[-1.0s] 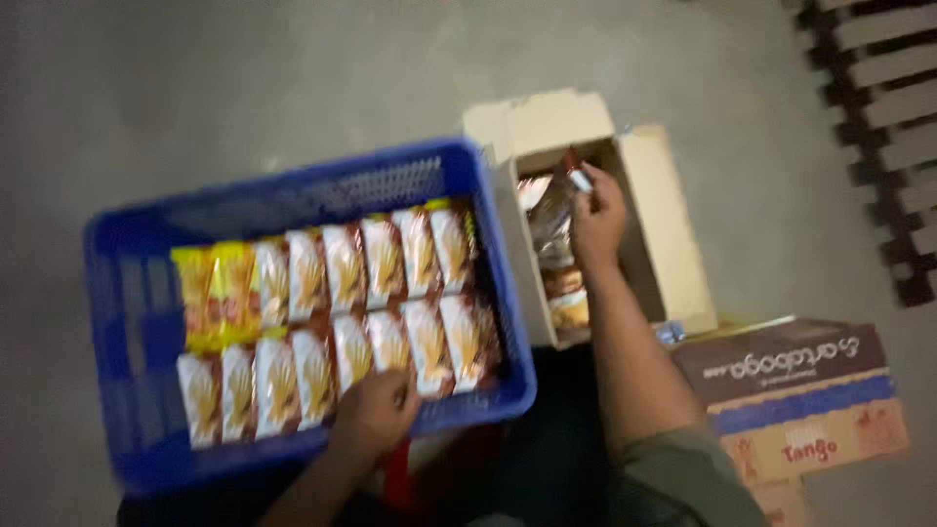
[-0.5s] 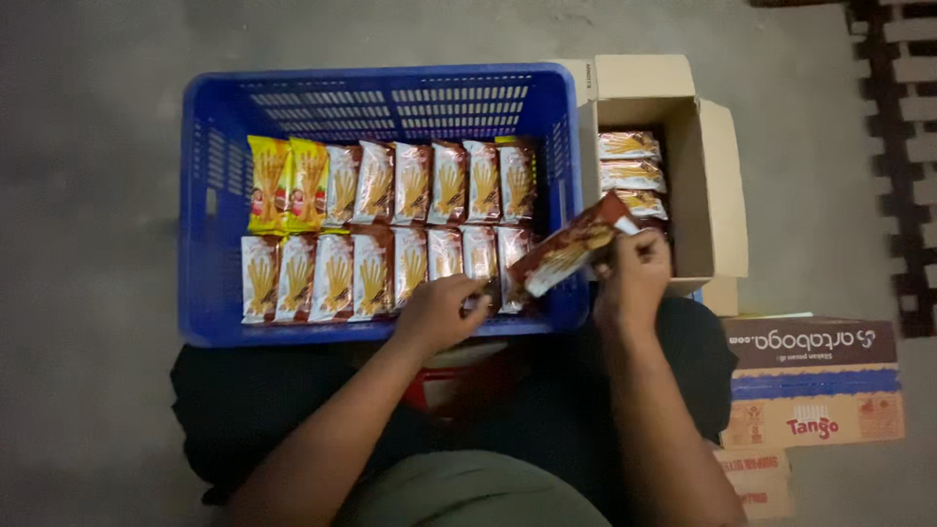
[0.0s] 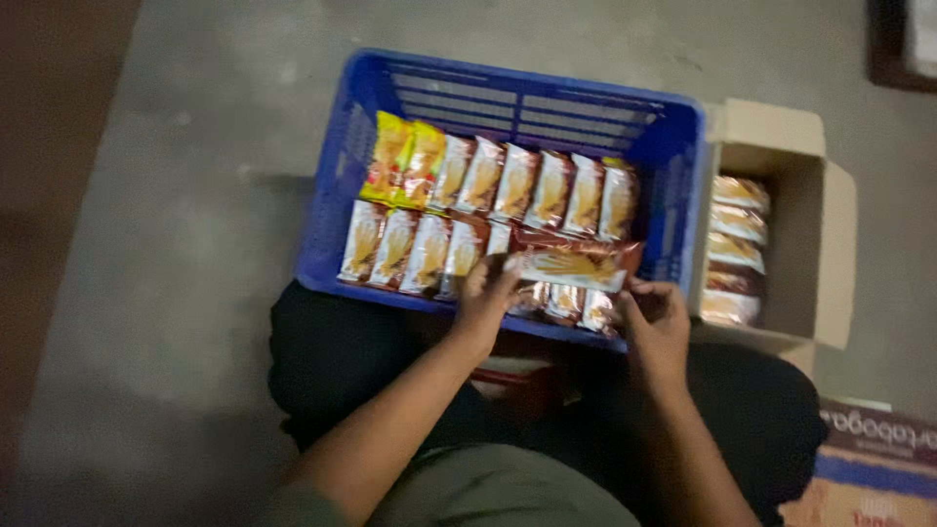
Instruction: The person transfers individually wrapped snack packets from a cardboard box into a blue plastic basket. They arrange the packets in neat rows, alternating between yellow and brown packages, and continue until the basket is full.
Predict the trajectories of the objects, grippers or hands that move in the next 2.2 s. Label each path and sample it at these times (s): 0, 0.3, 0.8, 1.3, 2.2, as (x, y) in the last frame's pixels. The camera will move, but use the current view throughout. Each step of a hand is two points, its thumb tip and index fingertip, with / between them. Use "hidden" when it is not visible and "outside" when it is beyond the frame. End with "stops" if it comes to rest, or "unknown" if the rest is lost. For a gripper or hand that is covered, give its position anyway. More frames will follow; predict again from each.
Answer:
brown and white snack packet: (572, 261) (426, 233) (405, 146) (392, 156) (381, 152)
blue plastic basket: (501, 201) (515, 210) (517, 209) (523, 209) (528, 211)
left hand: (517, 270)/(511, 260) (402, 201)/(399, 196) (399, 136)/(393, 126) (416, 205)/(418, 179) (402, 214)/(393, 174)
right hand: (625, 294)/(642, 293) (657, 296)/(705, 270) (650, 297)/(676, 281) (656, 303)/(689, 277) (653, 300)/(690, 276)

